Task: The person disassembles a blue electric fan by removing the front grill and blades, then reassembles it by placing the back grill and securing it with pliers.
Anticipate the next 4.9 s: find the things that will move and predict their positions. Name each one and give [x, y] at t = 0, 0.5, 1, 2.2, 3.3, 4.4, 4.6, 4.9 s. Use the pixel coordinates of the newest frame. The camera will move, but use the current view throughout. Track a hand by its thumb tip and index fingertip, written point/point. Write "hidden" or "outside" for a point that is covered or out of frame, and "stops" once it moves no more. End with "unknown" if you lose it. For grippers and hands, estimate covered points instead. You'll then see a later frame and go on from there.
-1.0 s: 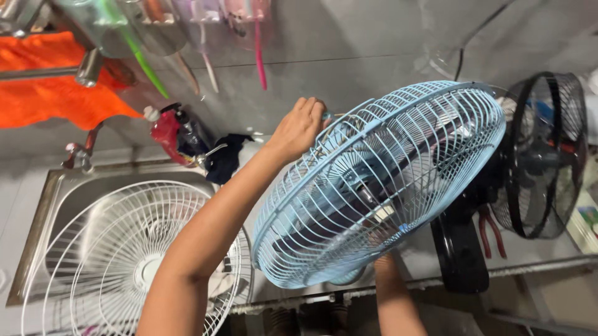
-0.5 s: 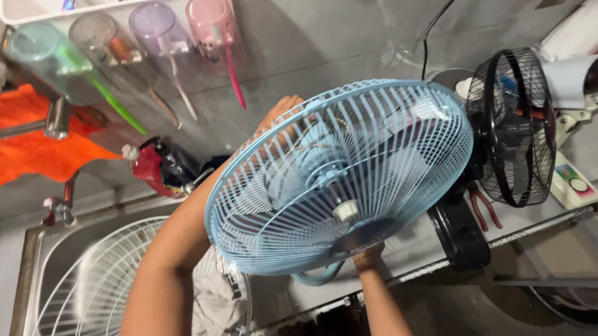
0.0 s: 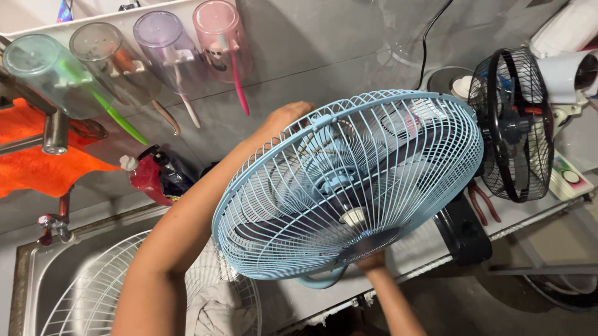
blue electric fan: [346, 187] [344, 188] [345, 185] [335, 182] [330, 162] [335, 166] [337, 168] [341, 179]
left hand: [308, 124]/[316, 112] [313, 127]/[312, 107] [305, 128]/[309, 114] [211, 251]/[210, 211] [348, 272]/[337, 257] [355, 244]/[345, 232] [358, 245]/[349, 236] [357, 245]/[354, 237]
right hand: [345, 247]/[351, 231] [336, 242]/[346, 229] [334, 245]/[348, 228] [461, 188]/[461, 160] [448, 128]/[428, 113] [351, 134]/[348, 96] [357, 146]/[350, 94] [358, 183]/[367, 130]

